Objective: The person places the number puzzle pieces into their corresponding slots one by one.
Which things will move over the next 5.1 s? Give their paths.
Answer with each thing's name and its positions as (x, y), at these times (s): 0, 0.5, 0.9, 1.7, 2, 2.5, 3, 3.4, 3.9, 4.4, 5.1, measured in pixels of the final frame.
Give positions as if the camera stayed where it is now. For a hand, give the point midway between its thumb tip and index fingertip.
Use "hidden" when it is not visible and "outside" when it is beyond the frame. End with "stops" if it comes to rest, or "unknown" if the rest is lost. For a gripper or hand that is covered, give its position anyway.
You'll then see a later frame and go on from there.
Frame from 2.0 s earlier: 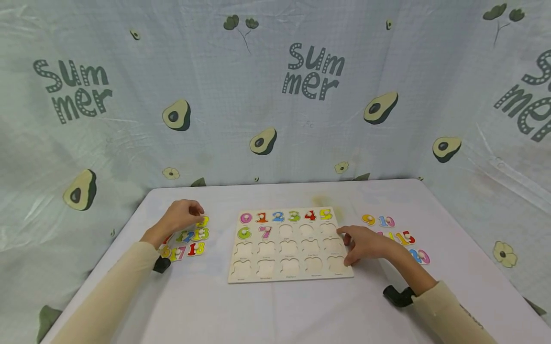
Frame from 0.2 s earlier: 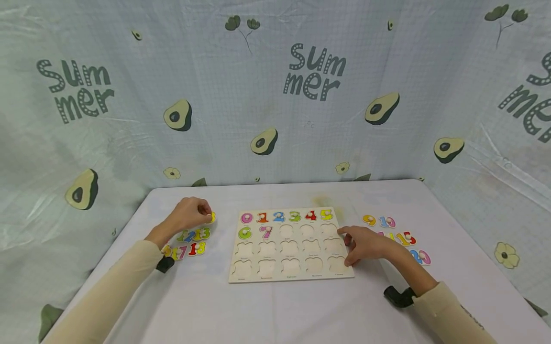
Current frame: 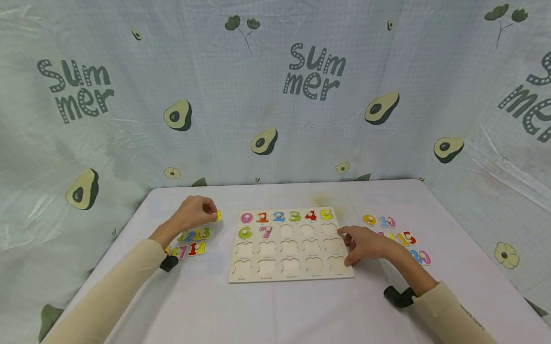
yellow number 8 puzzle piece: (215, 216) (233, 215) (248, 214) (271, 218) (278, 222) (285, 228) stops
left hand: (212, 216) (229, 216) (243, 214) (267, 217) (274, 222) (281, 228) (285, 230) (285, 231) (285, 231) (277, 214) (234, 230)

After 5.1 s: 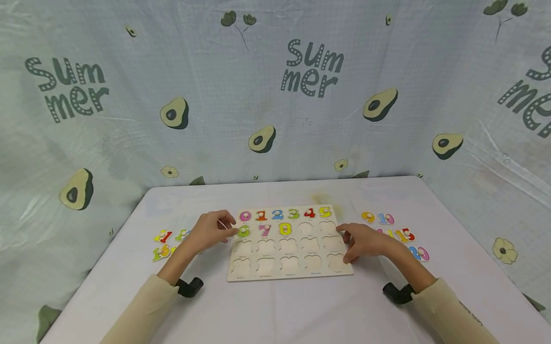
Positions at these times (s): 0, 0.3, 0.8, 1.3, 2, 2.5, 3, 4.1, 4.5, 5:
orange number 9 puzzle piece: (368, 217) (368, 217) (368, 217) (368, 217) (368, 217) (367, 217) (367, 217) (354, 208) (341, 210) (323, 216)
left hand: (233, 229) (233, 244) (236, 256) (235, 256) stops
right hand: (336, 246) (335, 246) (335, 246) (337, 240) (358, 211) (361, 217) (363, 218) (350, 209) (338, 211) (320, 217)

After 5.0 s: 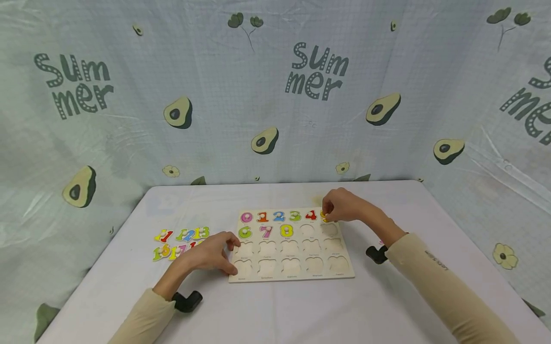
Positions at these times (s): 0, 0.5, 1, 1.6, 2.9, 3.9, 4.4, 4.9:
orange number 9 puzzle piece: (325, 217) (314, 223) (307, 228) stops
right hand: (323, 218) (310, 225) (303, 228) (302, 230) (301, 231) (334, 210) (359, 209) (373, 214)

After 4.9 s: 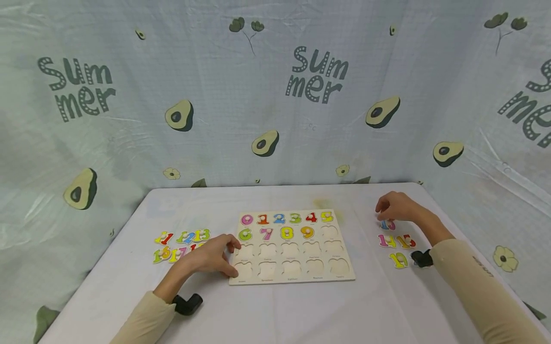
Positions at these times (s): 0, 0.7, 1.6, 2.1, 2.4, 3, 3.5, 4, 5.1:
blue and pink number 10 puzzle piece: (387, 225) (388, 225) (388, 225) (385, 221) (378, 220) (361, 219) (345, 223) (332, 230) (329, 232)
right hand: (373, 217) (381, 225) (382, 225) (379, 221) (373, 219) (356, 219) (340, 223) (328, 229) (325, 232)

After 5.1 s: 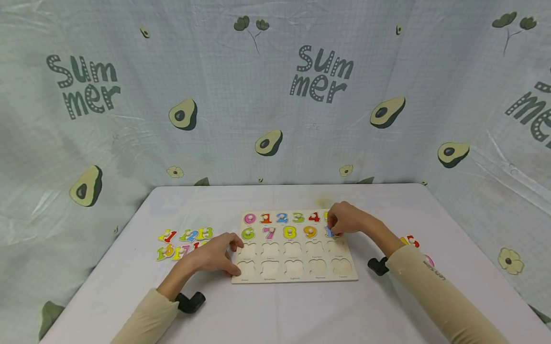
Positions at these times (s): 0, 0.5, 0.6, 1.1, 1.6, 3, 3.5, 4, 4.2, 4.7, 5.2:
left hand: (239, 260) (238, 260) (238, 260) (238, 260) (237, 258) (167, 227) (165, 235) (163, 236) (163, 236) (161, 233) (171, 227)
right hand: (328, 231) (327, 232) (328, 232) (326, 230) (334, 234) (342, 257) stops

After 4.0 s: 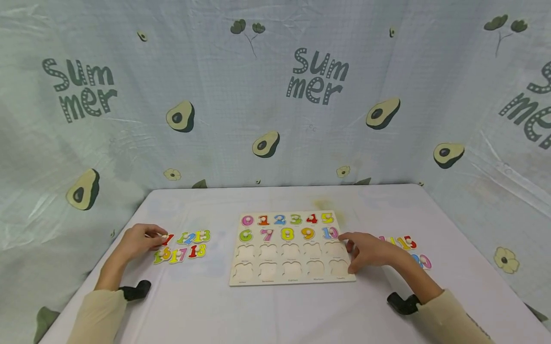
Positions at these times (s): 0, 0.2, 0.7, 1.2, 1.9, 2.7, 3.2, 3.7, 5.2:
yellow and red number 11 puzzle piece: (164, 240) (164, 240) (163, 237) (170, 229) (198, 226) (215, 229) (221, 229) (232, 231) (246, 250)
left hand: (161, 238) (160, 238) (159, 235) (169, 229) (197, 227) (213, 230) (218, 232) (229, 233) (245, 251)

